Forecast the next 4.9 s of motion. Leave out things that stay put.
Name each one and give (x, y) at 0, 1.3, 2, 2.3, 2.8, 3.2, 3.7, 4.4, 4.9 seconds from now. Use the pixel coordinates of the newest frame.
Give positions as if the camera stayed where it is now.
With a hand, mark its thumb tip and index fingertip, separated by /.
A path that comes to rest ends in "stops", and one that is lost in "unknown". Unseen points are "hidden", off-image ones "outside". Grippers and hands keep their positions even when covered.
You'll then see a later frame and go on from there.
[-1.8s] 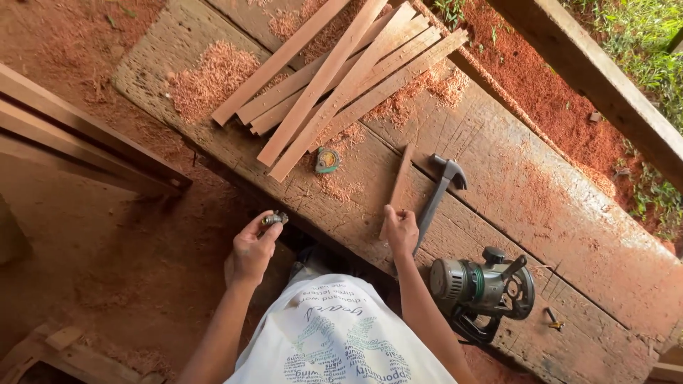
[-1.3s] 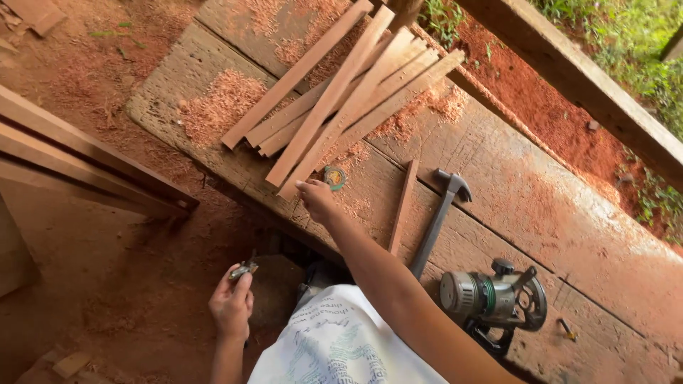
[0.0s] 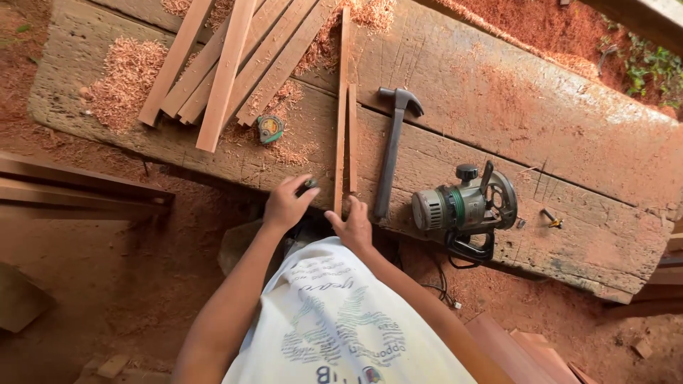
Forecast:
small metal router collet: (309, 183) (343, 152) (347, 154) (349, 158) (349, 159) (349, 161) (348, 165) (351, 166) (354, 171)
left hand: (316, 191)/(310, 176) (341, 150)/(346, 151) (346, 161)/(349, 151) (348, 168)/(352, 153) (351, 167)/(353, 154) (349, 170)/(352, 157) (348, 174)/(352, 160) (352, 173)/(357, 162) (353, 180)/(358, 160)
right hand: (329, 215)/(352, 196) (374, 210)/(383, 201) (351, 186)/(362, 173) (352, 186)/(361, 172) (352, 187)/(361, 172) (352, 189)/(362, 174) (355, 179)/(362, 167) (357, 174)/(353, 170) (362, 175)/(356, 167)

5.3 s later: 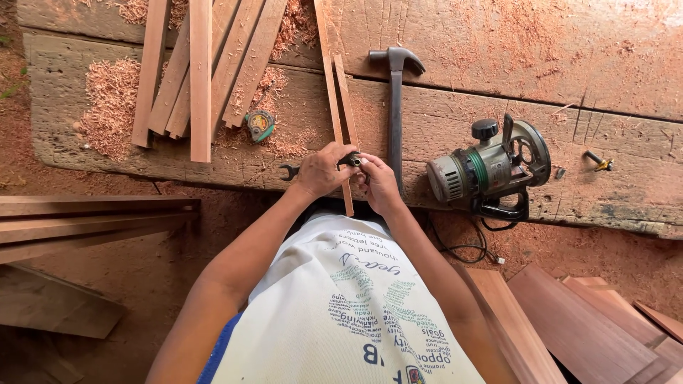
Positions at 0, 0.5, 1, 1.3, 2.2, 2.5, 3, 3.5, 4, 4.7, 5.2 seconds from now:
left hand: (356, 170)/(354, 148) (350, 161)/(350, 150) (350, 161)/(349, 148) (350, 162)/(350, 151) (348, 163)/(349, 151) (350, 163)/(350, 151) stops
right hand: (364, 160)/(357, 154) (374, 161)/(366, 157) (382, 163)/(373, 160) (384, 164)/(376, 160) (359, 175)/(366, 168) (360, 176)/(368, 168) (358, 177)/(366, 169) (358, 179)/(366, 170) (365, 171)/(375, 160) (361, 144)/(360, 139) (356, 148)/(353, 143)

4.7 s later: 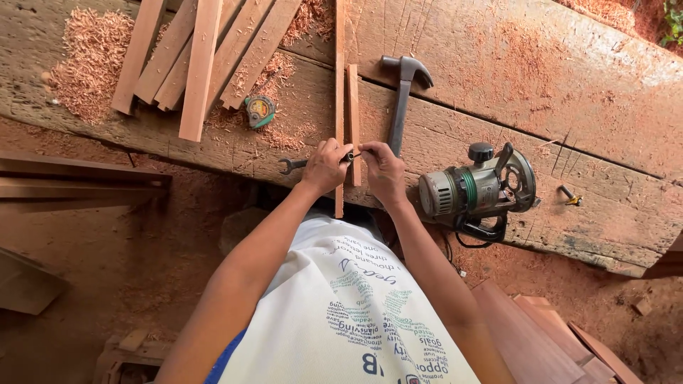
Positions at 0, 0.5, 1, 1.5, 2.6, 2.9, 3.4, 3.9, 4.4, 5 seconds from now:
thin metal nail: (356, 155) hidden hidden hidden (392, 136) (393, 150) (377, 155) (359, 151) stops
left hand: (345, 162)/(352, 146) (351, 164)/(352, 148) (355, 157)/(354, 152) (360, 157)/(354, 152) (360, 158)/(355, 149) (358, 159)/(356, 148) (355, 158)/(352, 147) (355, 157)/(348, 144) stops
right hand: (364, 152)/(364, 146) (358, 156)/(356, 150) (359, 157)/(355, 150) (387, 162)/(400, 145) (402, 143)/(403, 143) (396, 154)/(393, 143) (386, 150)/(384, 146) (365, 151)/(366, 146) (356, 152)/(356, 147) (382, 160)/(402, 135)

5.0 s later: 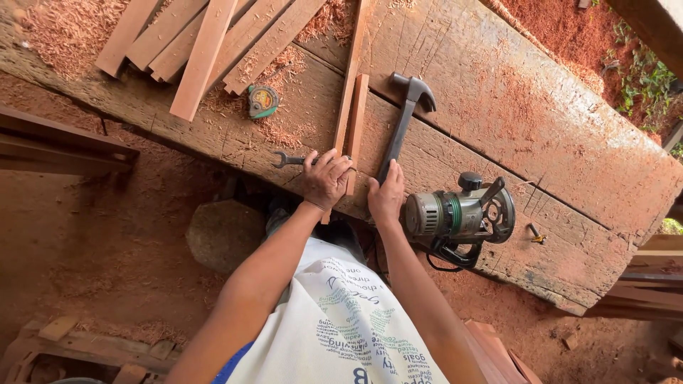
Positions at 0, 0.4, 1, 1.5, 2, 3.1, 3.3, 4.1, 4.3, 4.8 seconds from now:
claw hammer: (398, 135) (416, 154) (379, 216) (378, 216) (376, 216) (391, 222) (390, 214) (391, 224) (389, 210) (384, 210)
right hand: (373, 179)/(396, 159) (391, 201)/(403, 193) (377, 252)/(388, 241) (376, 250)/(387, 239) (375, 251)/(387, 239) (380, 254)/(390, 244) (382, 250)/(394, 240) (384, 252)/(399, 240) (381, 245)/(393, 233) (380, 242)/(391, 234)

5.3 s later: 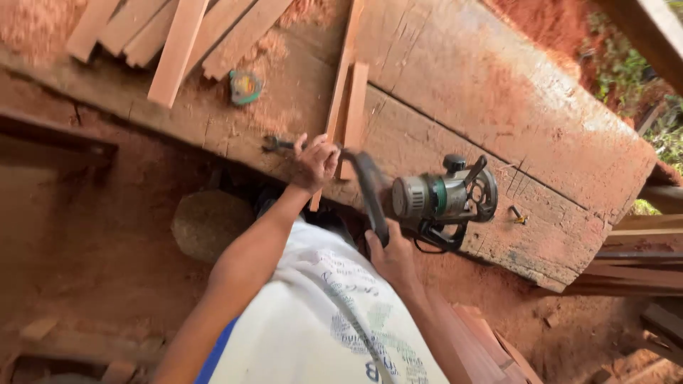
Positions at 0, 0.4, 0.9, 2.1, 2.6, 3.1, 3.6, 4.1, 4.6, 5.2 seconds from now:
claw hammer: (371, 198) (391, 183) (386, 164) (386, 164) (386, 164) (386, 164) (386, 164) (385, 167) (380, 167) (373, 192)
short wooden strip: (354, 119) (354, 119) (354, 119) (349, 136) (361, 136) (360, 138) (363, 137) (353, 143) stops
small metal router collet: hidden (337, 151) (337, 151) (337, 151) (337, 151) (337, 151) (340, 148) (340, 149) (341, 144) (340, 131)
thin metal nail: hidden (325, 133) (322, 138) (318, 125) (329, 131) (336, 140) (339, 149) hidden hidden hidden
left hand: (337, 146)/(335, 143) (333, 139)/(328, 142) (330, 144)/(326, 143) (326, 132)/(324, 132) (336, 139)/(333, 138) (339, 147)/(334, 144) (342, 151)/(339, 148) (346, 159)/(343, 141) (350, 150)/(344, 138) (340, 133)/(339, 124)
right hand: (370, 229)/(381, 217) (378, 203)/(392, 188) (352, 180)/(371, 160) (334, 195)/(338, 174) (349, 189)/(359, 180) (336, 194)/(349, 183) (343, 192)/(358, 179) (364, 193)/(380, 180) (366, 198)/(381, 187) (368, 218)/(373, 211)

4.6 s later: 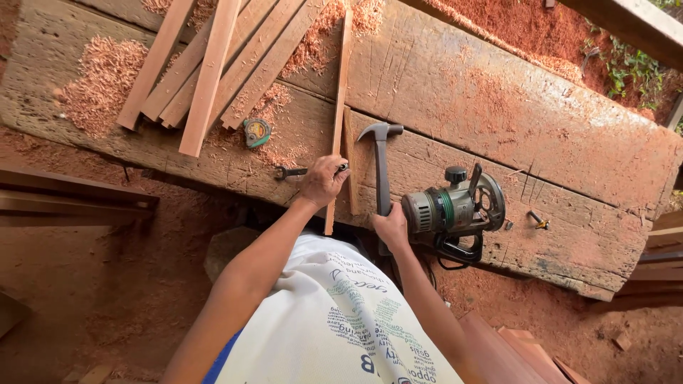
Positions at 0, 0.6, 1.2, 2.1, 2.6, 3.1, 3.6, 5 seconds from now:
claw hammer: (382, 183) (373, 204) (393, 203) (457, 246) (397, 202) (401, 167) (392, 155) (392, 155)
small metal router collet: (343, 167) (340, 156) (341, 159) (343, 154) (337, 174) (337, 174) (334, 173) (302, 169)
thin metal nail: hidden hidden hidden (348, 152) (368, 179) (368, 179) hidden hidden
left hand: (350, 171)/(344, 162) (340, 158)/(338, 150) (347, 159)/(344, 149) (348, 157)/(343, 153) (330, 133)/(327, 132) (299, 154)/(301, 155) (294, 158)/(299, 162) (297, 167)/(305, 165)
right hand: (375, 216)/(388, 203) (374, 230)/(379, 224) (387, 220)/(393, 213) (419, 254)/(424, 245) (385, 221)/(395, 211) (393, 174)/(409, 149) (345, 183)/(346, 169) (359, 178)/(368, 184)

